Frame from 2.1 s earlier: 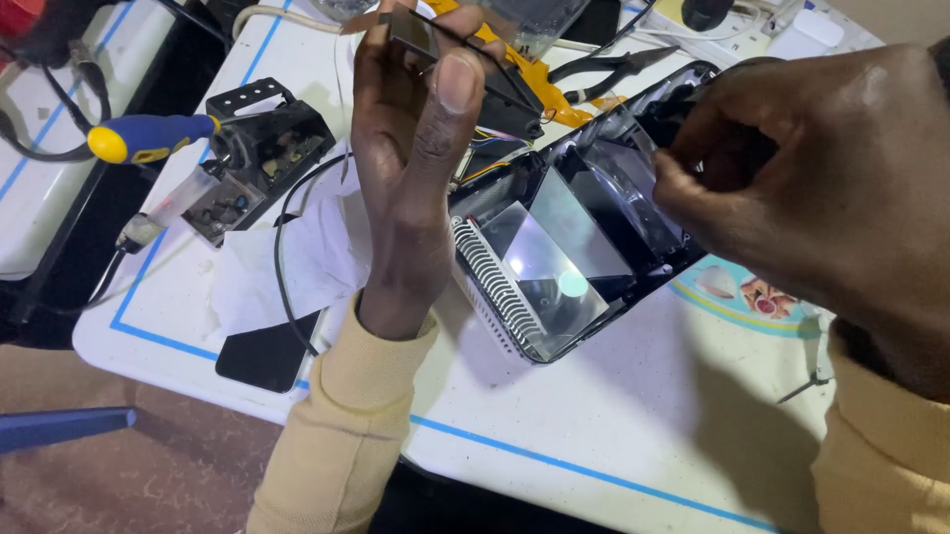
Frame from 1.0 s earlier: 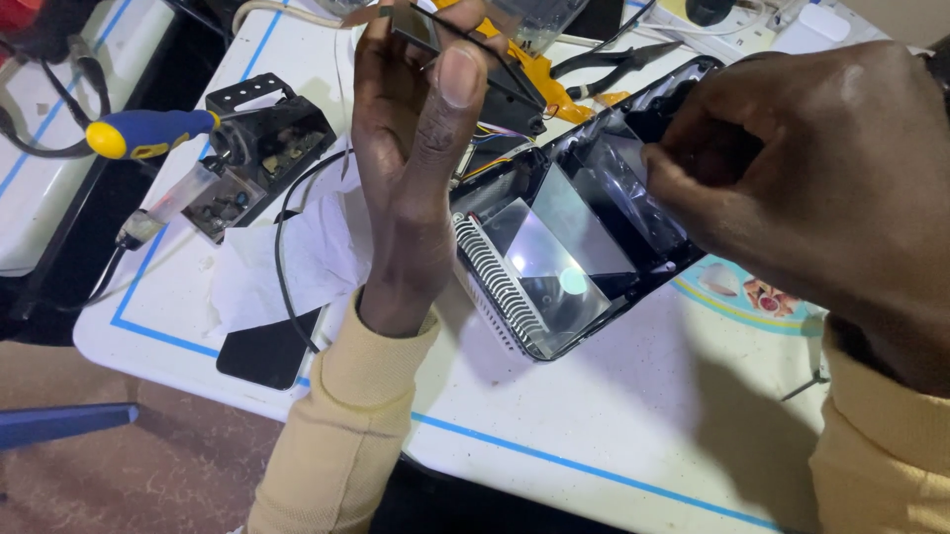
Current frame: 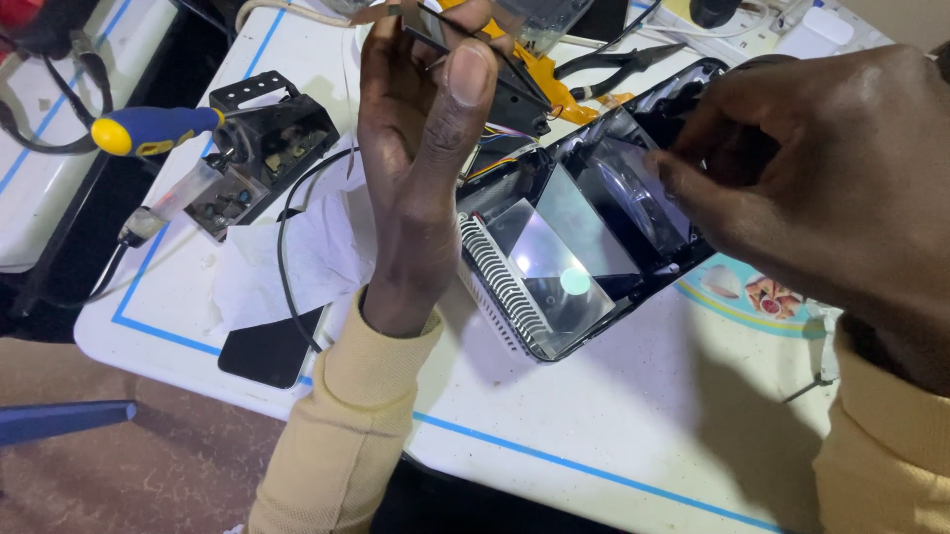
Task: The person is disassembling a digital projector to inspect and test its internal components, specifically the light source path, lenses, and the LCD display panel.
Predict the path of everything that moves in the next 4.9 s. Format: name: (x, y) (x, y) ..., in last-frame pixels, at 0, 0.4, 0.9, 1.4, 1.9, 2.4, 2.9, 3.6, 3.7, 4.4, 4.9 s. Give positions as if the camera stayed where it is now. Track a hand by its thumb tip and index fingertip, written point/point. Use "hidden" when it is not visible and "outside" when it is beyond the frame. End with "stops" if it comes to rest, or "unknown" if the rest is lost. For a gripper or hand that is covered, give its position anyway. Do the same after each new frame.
clear rectangular Fresnel lens: (643, 181) (643, 182) (644, 182) (642, 181) (651, 179) (651, 179) (649, 180) (649, 180) (648, 180) (688, 150) (668, 175)
left hand: (471, 72)/(456, 3) (475, 72)/outside (476, 68)/(452, 3) (473, 70)/(446, 16) (476, 74)/(446, 25) (477, 74)/(447, 18) (474, 76)/(449, 15) (476, 74)/(450, 22) (476, 78)/(446, 17) (477, 77)/(443, 34) (465, 77)/(464, 11)
right hand: (666, 166)/(688, 160) (651, 156)/(685, 168) (653, 153)/(684, 166) (651, 154)/(676, 172) (661, 147)/(687, 169) (664, 147)/(689, 175) (658, 145)/(691, 186) (662, 149)/(684, 173) (659, 152)/(684, 177) (715, 119)/(766, 122) (682, 136)/(701, 165)

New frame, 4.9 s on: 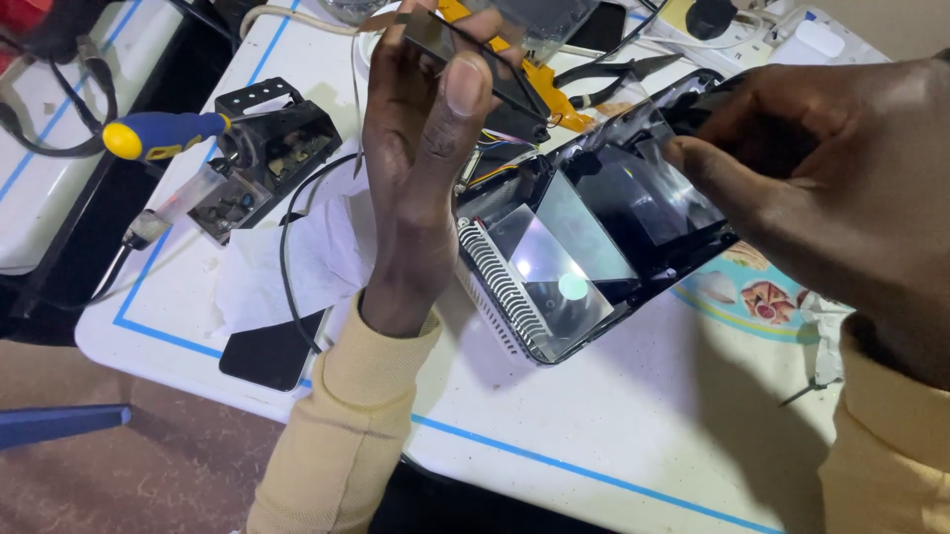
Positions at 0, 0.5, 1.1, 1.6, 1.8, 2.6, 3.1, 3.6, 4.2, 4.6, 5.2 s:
clear rectangular Fresnel lens: (663, 178) (658, 186) (648, 185) (651, 185) (650, 184) (650, 186) (646, 186) (646, 188) (647, 188) (647, 189) (688, 169)
left hand: (467, 80)/(467, 18) (479, 79)/(473, 20) (476, 81)/(474, 25) (477, 81)/(466, 28) (479, 81)/(465, 40) (486, 80)/(474, 24) (484, 79)/(476, 21) (484, 79)/(472, 25) (487, 84)/(476, 22) (487, 82)/(472, 18) (481, 83)/(480, 22)
right hand: (676, 140)/(695, 169) (669, 158)/(700, 181) (662, 162)/(688, 181) (667, 163)/(692, 184) (666, 164)/(690, 176) (650, 149)/(692, 174) (647, 160)/(683, 171) (663, 162)/(684, 176) (662, 154)/(682, 170) (658, 162)/(684, 174) (687, 130)/(732, 166)

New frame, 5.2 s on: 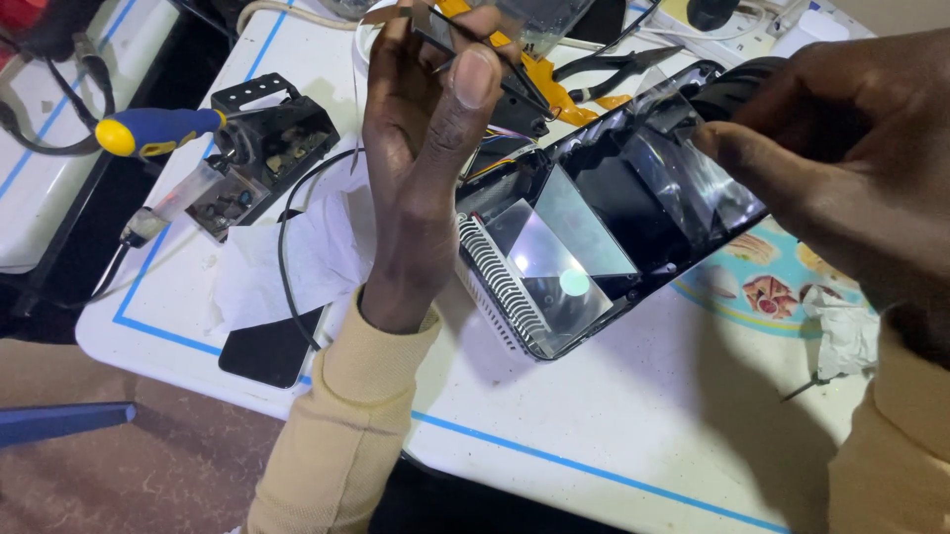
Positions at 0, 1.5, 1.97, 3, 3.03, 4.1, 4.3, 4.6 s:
black LCD panel with orange ribbon cable: (479, 58) (481, 58) (484, 60) (483, 58) (483, 58) (482, 57) (481, 57) (433, 48)
clear rectangular Fresnel lens: (687, 163) (653, 182) (655, 183) (634, 184) (636, 184) (636, 184) (649, 178) (672, 72)
left hand: (475, 76)/(473, 14) (479, 73)/(466, 5) (481, 83)/outside (482, 72)/(474, 11) (483, 72)/(475, 11) (485, 70)/(475, 14) (482, 72)/(474, 11) (337, 51)/outside
right hand: (686, 124)/(733, 160) (665, 158)/(697, 173) (669, 164)/(700, 177) (643, 175)/(678, 175) (646, 173)/(678, 174) (645, 167)/(677, 177) (652, 152)/(686, 178) (712, 42)/(746, 78)

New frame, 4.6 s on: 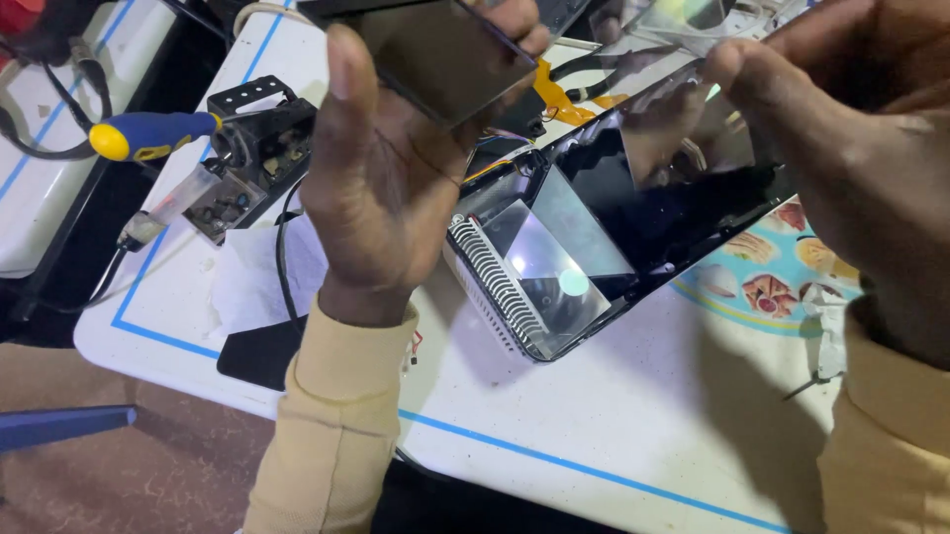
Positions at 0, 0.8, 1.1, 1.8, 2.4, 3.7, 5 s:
black LCD panel with orange ribbon cable: (433, 53) (439, 56) (413, 50) (438, 68) (507, 110) (511, 132) (512, 151)
clear rectangular Fresnel lens: (675, 74) (567, 88) (554, 84) (561, 112) (591, 171) (615, 134) (621, 137)
clear rectangular Fresnel lens: (545, 274) (545, 274) (554, 272) (707, 128) (659, 109) (645, 117) (642, 129)
left hand: (336, 58)/outside (304, 37)/outside (278, 48)/outside (304, 44)/outside (428, 86)/(543, 29) (440, 121)/(542, 40) (433, 154)/(573, 55)
right hand: (716, 43)/(752, 79) (642, 124)/(651, 137) (541, 275)/(525, 188) (759, 94)/(763, 96) (667, 128)/(677, 39) (639, 233)/outside (620, 223)/(656, 19)

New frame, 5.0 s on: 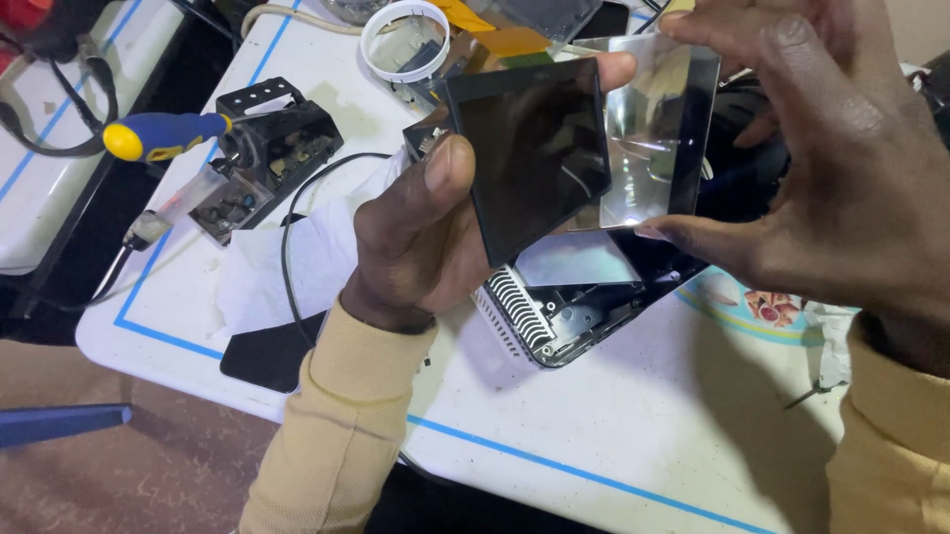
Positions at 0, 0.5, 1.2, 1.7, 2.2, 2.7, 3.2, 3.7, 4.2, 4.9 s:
black LCD panel with orange ribbon cable: (531, 153) (531, 171) (519, 160) (508, 124) (498, 113) (491, 109) (487, 117) (592, 165) (576, 239) (582, 243)
clear rectangular Fresnel lens: (638, 141) (646, 137) (639, 134) (625, 147) (622, 146) (625, 141) (628, 145) (724, 82) (691, 95) (639, 123)
clear rectangular Fresnel lens: (656, 133) (660, 131) (649, 128) (631, 143) (626, 143) (628, 138) (631, 145) (724, 82) (691, 95) (639, 123)
left hand: (460, 154)/(590, 59) (463, 194)/(604, 68) (438, 177)/(593, 61) (416, 88)/(563, 50) (393, 72)/(563, 39) (377, 65)/(551, 25) (372, 79)/(561, 36) (635, 269)/(579, 85) (605, 301)/(578, 152) (543, 139)/(540, 44)
right hand: (632, 226)/(674, 26) (631, 208)/(685, 30) (631, 211)/(665, 14) (617, 236)/(633, 69) (627, 249)/(626, 71) (649, 242)/(638, 61) (652, 246)/(659, 50) (733, 197)/outside (710, 219)/(755, 1) (654, 268)/(710, 11)

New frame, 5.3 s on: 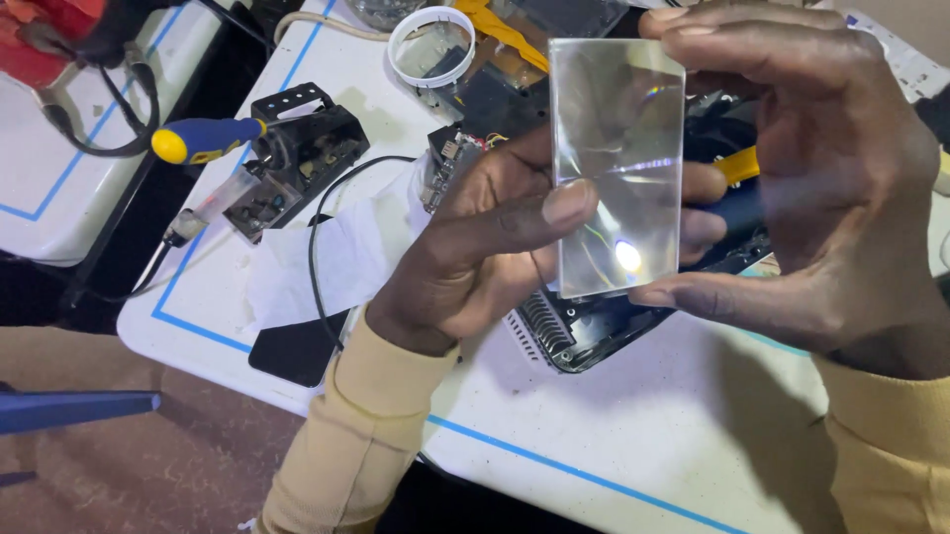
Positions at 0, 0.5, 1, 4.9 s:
clear rectangular Fresnel lens: (616, 166) (615, 184) (618, 193) (558, 136)
clear rectangular Fresnel lens: (616, 166) (615, 184) (618, 193) (852, 135)
left hand: (582, 202)/(639, 134) (586, 232)/(674, 153) (580, 241)/(688, 153) (588, 240)/(582, 90)
right hand: (640, 298)/(705, 45) (636, 311)/(668, 59) (634, 325)/(673, 59) (754, 288)/(851, 7)

